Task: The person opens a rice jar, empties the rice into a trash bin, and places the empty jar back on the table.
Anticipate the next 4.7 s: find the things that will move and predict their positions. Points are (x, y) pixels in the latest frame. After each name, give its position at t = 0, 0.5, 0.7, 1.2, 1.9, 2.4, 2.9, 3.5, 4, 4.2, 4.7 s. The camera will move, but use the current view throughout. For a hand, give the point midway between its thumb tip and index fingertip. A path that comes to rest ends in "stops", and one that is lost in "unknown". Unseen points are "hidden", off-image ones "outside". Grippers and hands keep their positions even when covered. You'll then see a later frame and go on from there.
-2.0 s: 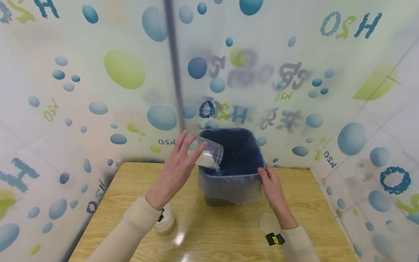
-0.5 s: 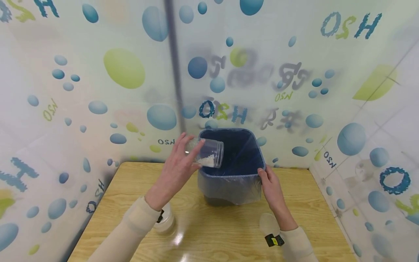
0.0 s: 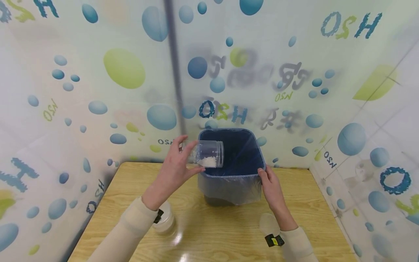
clear plastic rice jar without lid: (206, 154) (207, 152) (208, 154) (211, 155) (213, 156) (212, 157) (212, 157) (210, 155) (203, 155) (198, 155) (181, 157)
left hand: (198, 156) (197, 154) (197, 154) (201, 157) (203, 159) (202, 160) (200, 160) (197, 159) (190, 159) (187, 159) (174, 162)

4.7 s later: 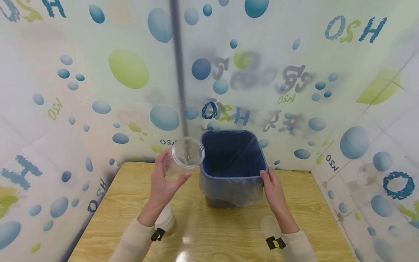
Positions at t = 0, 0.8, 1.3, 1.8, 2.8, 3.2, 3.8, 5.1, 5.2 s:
clear plastic rice jar without lid: (183, 158) (163, 165) (148, 170) (138, 176) (135, 185) (136, 188) (138, 190) stops
left hand: (177, 162) (159, 168) (147, 174) (139, 178) (134, 188) (134, 192) (134, 195) (119, 196) (117, 194)

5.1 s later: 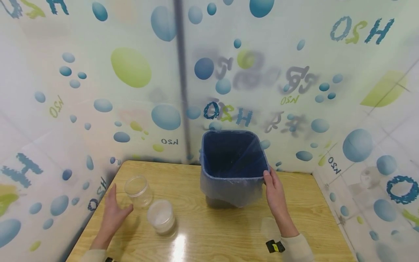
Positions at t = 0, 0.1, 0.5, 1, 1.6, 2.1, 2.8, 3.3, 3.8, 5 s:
clear plastic rice jar with screw lid: (162, 217) (162, 217) (162, 217) (162, 217) (162, 217) (162, 217) (162, 218) (163, 218) (170, 215) (206, 222)
left hand: (119, 195) (117, 193) (122, 185) (141, 190) (155, 203) (155, 209) (160, 218) (162, 218) (170, 217) (202, 225)
right hand: (262, 167) (263, 168) (265, 170) (272, 174) (274, 184) (270, 191) (270, 193) (270, 194) (273, 197) (238, 214)

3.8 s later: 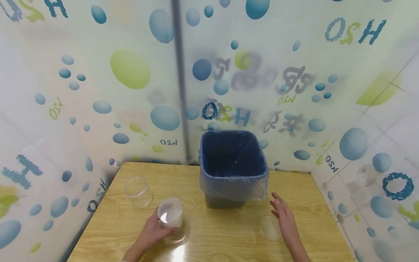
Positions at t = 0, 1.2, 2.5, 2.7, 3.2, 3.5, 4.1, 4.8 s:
clear plastic rice jar with screw lid: (170, 215) (206, 221) (214, 224) stops
left hand: (170, 217) (202, 225) (211, 226) (212, 227) (215, 227) stops
right hand: (271, 195) (238, 213) (220, 212) stops

